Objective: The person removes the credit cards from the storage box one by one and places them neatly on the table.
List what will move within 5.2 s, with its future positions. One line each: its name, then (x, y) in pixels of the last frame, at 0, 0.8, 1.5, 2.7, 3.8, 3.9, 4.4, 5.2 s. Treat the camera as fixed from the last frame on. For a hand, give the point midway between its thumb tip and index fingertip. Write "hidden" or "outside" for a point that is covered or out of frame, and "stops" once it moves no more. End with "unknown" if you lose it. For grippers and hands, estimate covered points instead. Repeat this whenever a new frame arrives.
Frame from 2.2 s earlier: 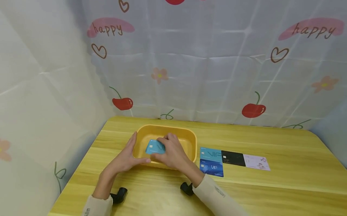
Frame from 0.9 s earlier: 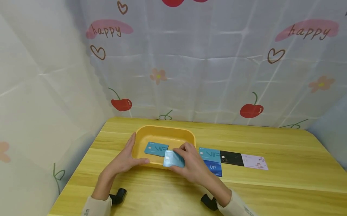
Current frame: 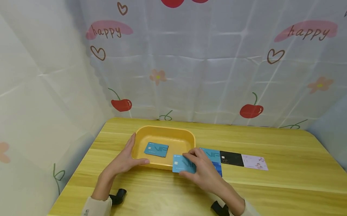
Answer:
teal VIP card: (184, 164) (199, 169) (215, 172) (233, 177) (237, 174) stops
right hand: (182, 164) (194, 168) (207, 172) (226, 176) (231, 171) stops

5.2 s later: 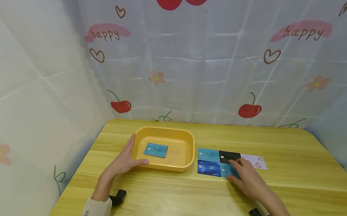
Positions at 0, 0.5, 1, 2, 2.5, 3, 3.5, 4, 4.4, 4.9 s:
right hand: (228, 170) (224, 167) (212, 162) (202, 157) (194, 156) (189, 157) (182, 155) (172, 152) (165, 151) (156, 149)

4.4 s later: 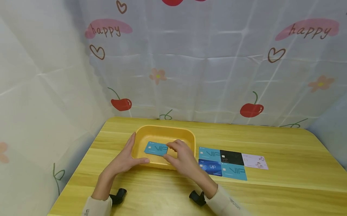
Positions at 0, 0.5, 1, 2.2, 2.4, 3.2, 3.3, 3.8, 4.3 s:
right hand: (166, 151) (156, 148) (154, 146) (158, 150) (158, 150) (157, 149) stops

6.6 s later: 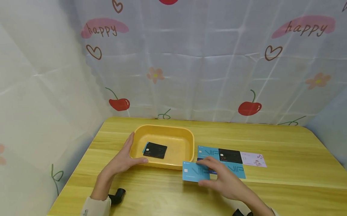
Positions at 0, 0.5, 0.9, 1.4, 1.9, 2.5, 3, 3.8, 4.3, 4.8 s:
teal VIP card: (196, 172) (205, 175) (210, 181) (223, 179) (240, 175) (252, 174) (260, 176) (259, 175) stops
right hand: (197, 172) (205, 175) (210, 180) (222, 179) (239, 176) (253, 175) (261, 176) (261, 175) (261, 172) (261, 172)

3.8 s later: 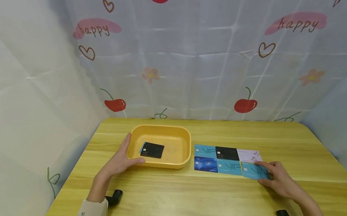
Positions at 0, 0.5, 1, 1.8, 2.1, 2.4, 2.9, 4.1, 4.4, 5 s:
right hand: (258, 171) (258, 169) (258, 168) (258, 166) (256, 164) (251, 162) (234, 158) (198, 152) (189, 152) (176, 151)

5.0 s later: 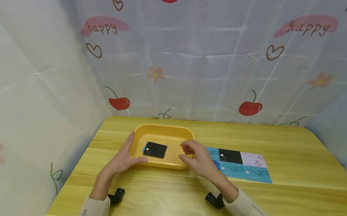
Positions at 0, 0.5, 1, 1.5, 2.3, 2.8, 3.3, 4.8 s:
black VIP card: (155, 150) (155, 150) (155, 150) (155, 150) (154, 149) (154, 149) (153, 149) (150, 144)
right hand: (180, 151) (168, 149) (158, 143) (153, 143) (155, 149) (156, 152) (156, 151) (152, 145)

